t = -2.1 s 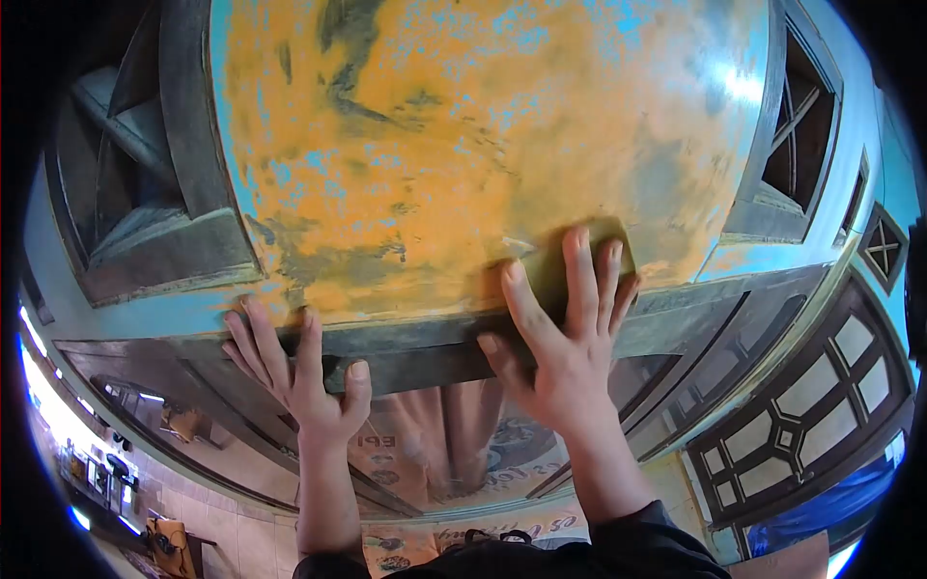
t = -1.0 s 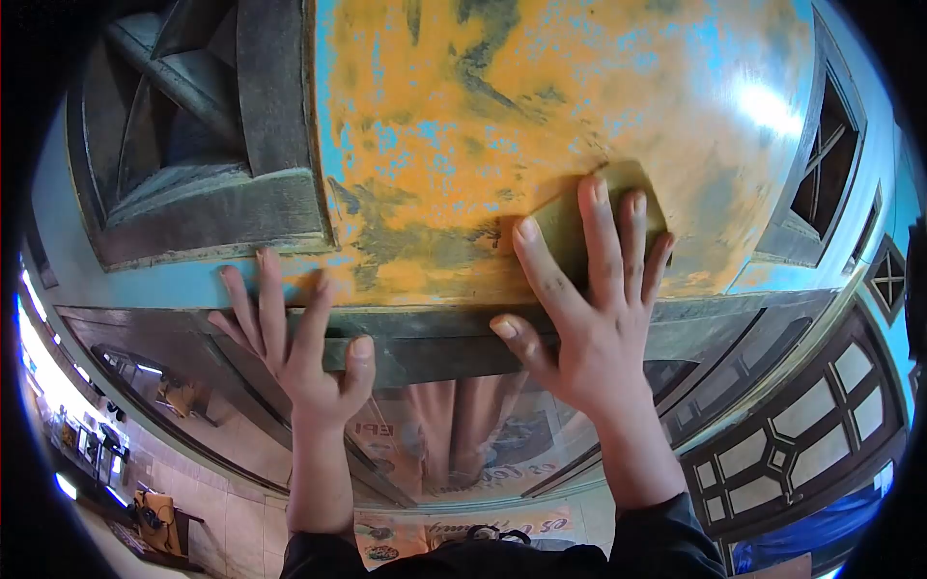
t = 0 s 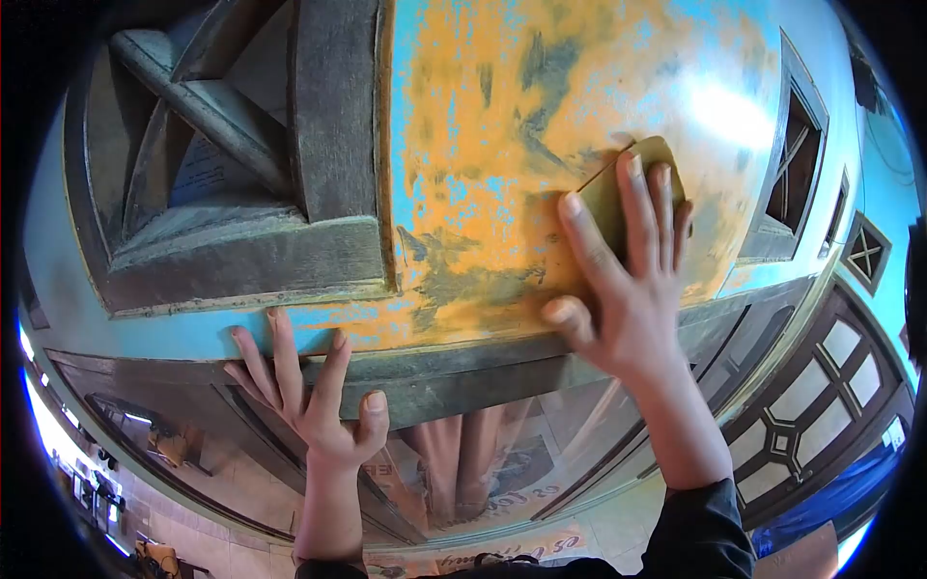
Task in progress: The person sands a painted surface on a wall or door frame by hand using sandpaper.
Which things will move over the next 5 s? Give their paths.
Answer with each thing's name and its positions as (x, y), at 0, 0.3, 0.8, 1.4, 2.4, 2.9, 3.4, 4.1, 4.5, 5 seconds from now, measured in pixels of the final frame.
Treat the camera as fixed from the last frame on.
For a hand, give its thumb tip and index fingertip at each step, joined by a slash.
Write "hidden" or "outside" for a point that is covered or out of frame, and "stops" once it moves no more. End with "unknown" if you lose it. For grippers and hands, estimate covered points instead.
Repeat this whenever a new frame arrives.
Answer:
olive-green sandpaper sheet: (629, 200) (626, 185) (536, 262) (509, 197) (476, 198) (509, 217) (446, 248) (427, 276) (405, 281) (569, 292)
left hand: (371, 391)/(340, 331) (371, 398)/(337, 335) (377, 399)/(346, 337) (386, 396)/(354, 339) (377, 396)/(365, 347) (381, 401)/(357, 346) (335, 384)/(296, 330) (340, 379)/(302, 328) (341, 381)/(289, 329) (338, 383)/(284, 332)
right hand: (539, 305)/(553, 203) (539, 314)/(546, 204) (488, 364)/(478, 267) (453, 350)/(440, 222) (433, 375)/(397, 269) (453, 359)/(433, 256) (411, 387)/(370, 300) (413, 402)/(358, 332) (396, 407)/(338, 343) (508, 386)/(518, 302)

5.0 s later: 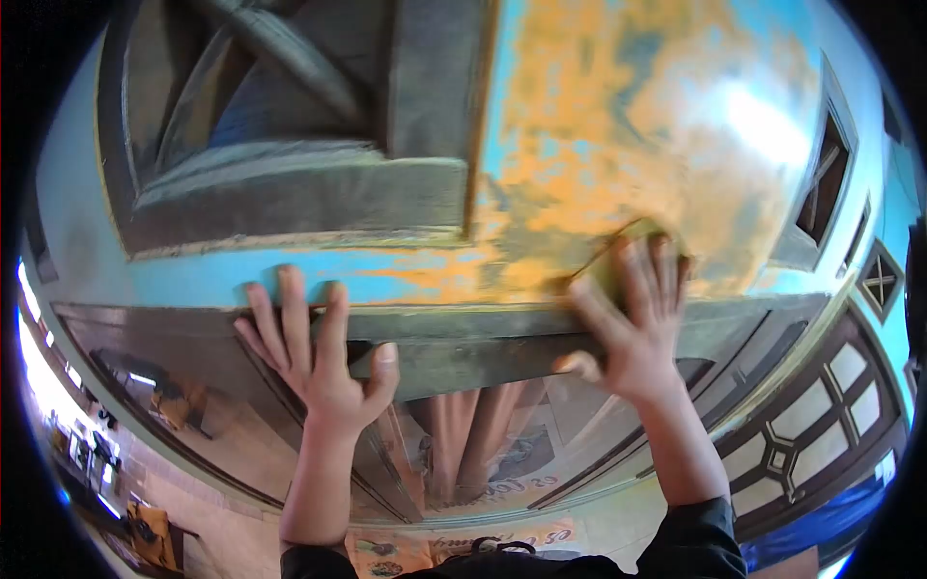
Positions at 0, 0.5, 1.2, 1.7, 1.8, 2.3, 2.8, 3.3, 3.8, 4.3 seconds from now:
olive-green sandpaper sheet: (626, 266) (753, 286) (770, 284) (783, 285) (780, 286) (785, 285) (777, 299) (787, 299) (795, 297) (784, 298)
left hand: (382, 341)/(330, 281) (531, 367)/(514, 300) (673, 311)/(689, 242) (738, 211)/(766, 149) unknown
right hand: (557, 356)/(576, 272) (710, 309)/(732, 268) (725, 318)/(745, 271) (755, 309)/(767, 273) (746, 319)/(755, 278) (758, 305)/(772, 276) (750, 325)/(767, 290) (764, 320)/(775, 288) (772, 310)/(785, 284) (766, 312)/(779, 284)

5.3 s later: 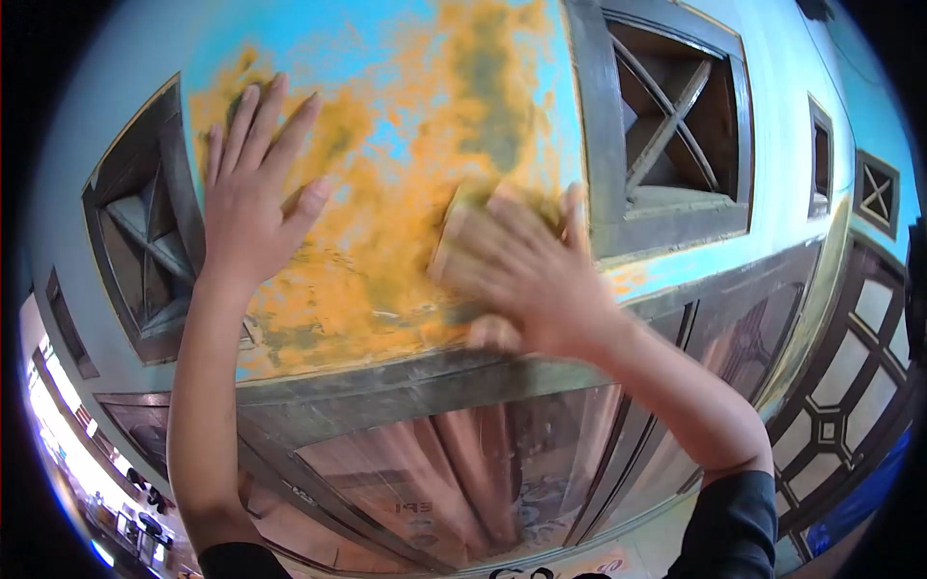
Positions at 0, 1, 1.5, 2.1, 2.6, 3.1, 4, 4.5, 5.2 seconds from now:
olive-green sandpaper sheet: (500, 239) (371, 124) (367, 39) (311, 38) (303, 19) outside hidden hidden hidden
left hand: (321, 175)/(314, 100) (272, 127)/(268, 63) (267, 128)/(261, 67) (374, 99)/(366, 15) (362, 89)/(350, 7) (400, 49)/outside outside outside (329, 50)/outside
right hand: (466, 340)/(435, 269) (361, 220)/(330, 157) (389, 98)/(341, 83) (430, 111)/(408, 86) outside outside outside outside (492, 3)/outside

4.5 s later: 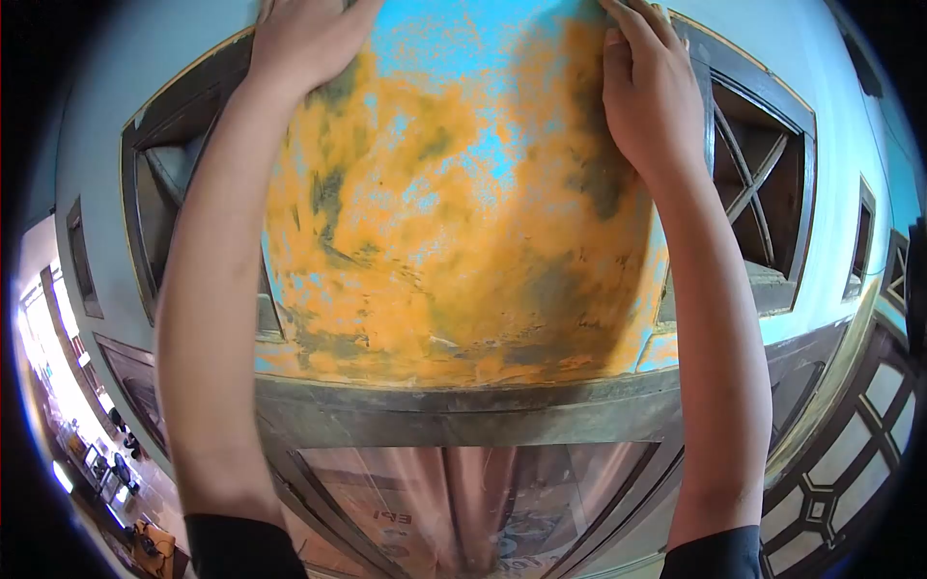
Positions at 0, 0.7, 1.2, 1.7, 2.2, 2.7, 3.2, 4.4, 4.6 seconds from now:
olive-green sandpaper sheet: hidden hidden (522, 192) (445, 200) (368, 213) (366, 376) (311, 340) (363, 320) (372, 319)
left hand: outside (447, 38)/outside (530, 334)/(576, 238) (494, 170)/(493, 63) (440, 311)/(428, 217) (428, 434)/(393, 368) (386, 400)/(337, 332) (446, 387)/(405, 313) (451, 389)/(401, 309)
right hand: (630, 31)/outside (626, 38)/(621, 2) (621, 38)/(617, 2) (605, 117)/(599, 57) (598, 298)/(586, 248) (543, 413)/(575, 362) (525, 413)/(574, 361) (526, 416)/(570, 369) (526, 415)/(567, 369)

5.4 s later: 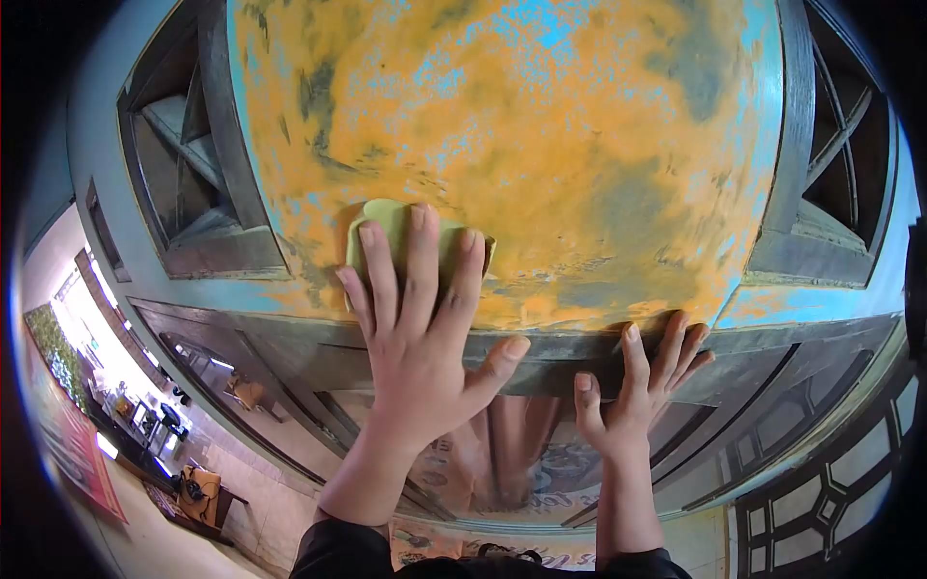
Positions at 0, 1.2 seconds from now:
olive-green sandpaper sheet: (417, 249) (462, 272)
left hand: (522, 343)/(463, 244) (550, 365)/(512, 266)
right hand: (583, 374)/(618, 327) (624, 311)/(640, 256)

